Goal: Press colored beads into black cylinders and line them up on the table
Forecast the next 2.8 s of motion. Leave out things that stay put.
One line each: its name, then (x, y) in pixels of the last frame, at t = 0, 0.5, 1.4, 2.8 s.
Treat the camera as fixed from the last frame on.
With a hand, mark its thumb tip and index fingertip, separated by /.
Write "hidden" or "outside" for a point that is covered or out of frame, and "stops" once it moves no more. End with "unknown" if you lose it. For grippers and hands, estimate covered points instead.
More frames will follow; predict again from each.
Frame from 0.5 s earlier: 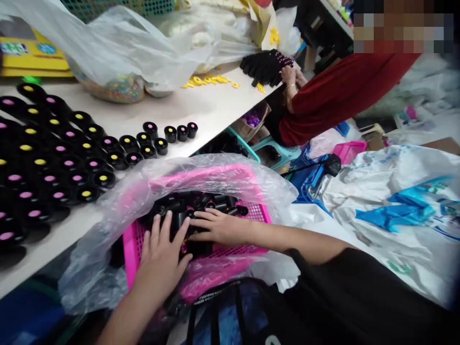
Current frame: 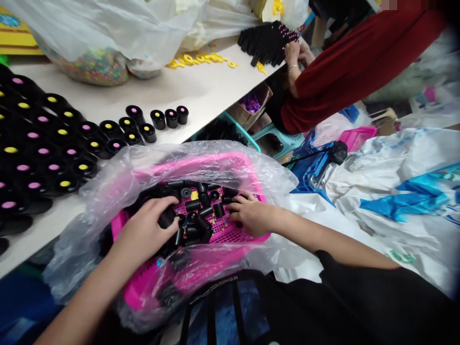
pink plastic basket of black cylinders: (193, 225) (193, 225) (193, 225) (206, 224)
large clear plastic bag: (169, 211) (169, 211) (169, 211) (155, 195)
handful of black cylinders: (167, 217) (171, 212) (178, 201) (124, 219)
right hand: (236, 225)/(228, 222) (218, 234)/(214, 229) (184, 253)/(183, 251) (193, 226)/(175, 221)

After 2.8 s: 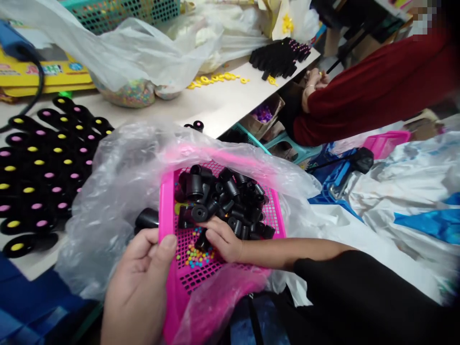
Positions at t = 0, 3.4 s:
pink plastic basket of black cylinders: (218, 230) (204, 236)
large clear plastic bag: (172, 201) (189, 219)
left hand: (176, 230)/(171, 240) (148, 232)/(146, 224)
right hand: (205, 233)/(189, 227) (261, 179)/(254, 171)

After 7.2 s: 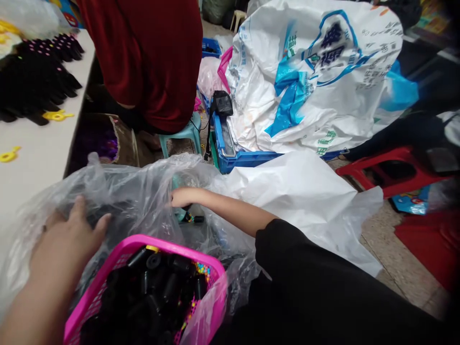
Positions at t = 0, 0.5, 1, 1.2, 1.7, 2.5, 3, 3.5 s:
large clear plastic bag: (137, 211) (137, 212) (138, 213) (154, 222) stops
black cylinder: (197, 219) (197, 219) (200, 220) (182, 242) outside hidden outside outside
handful of black cylinders: hidden hidden hidden (164, 261) outside hidden hidden hidden
right hand: (168, 208)/(173, 207) (161, 215)/(163, 216) (193, 228)/(189, 220) (168, 272)/(153, 256) unknown

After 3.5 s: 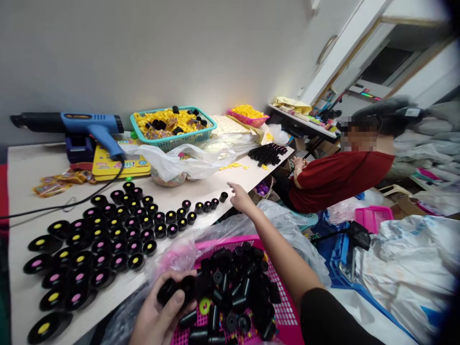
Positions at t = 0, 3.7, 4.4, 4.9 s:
pink plastic basket of black cylinders: (226, 295) (261, 315) (252, 341) outside
large clear plastic bag: (219, 240) outside (186, 305) (167, 291)
handful of black cylinders: hidden outside (138, 338) outside
right hand: (230, 200)/(223, 186) (303, 283)/(296, 272) unknown

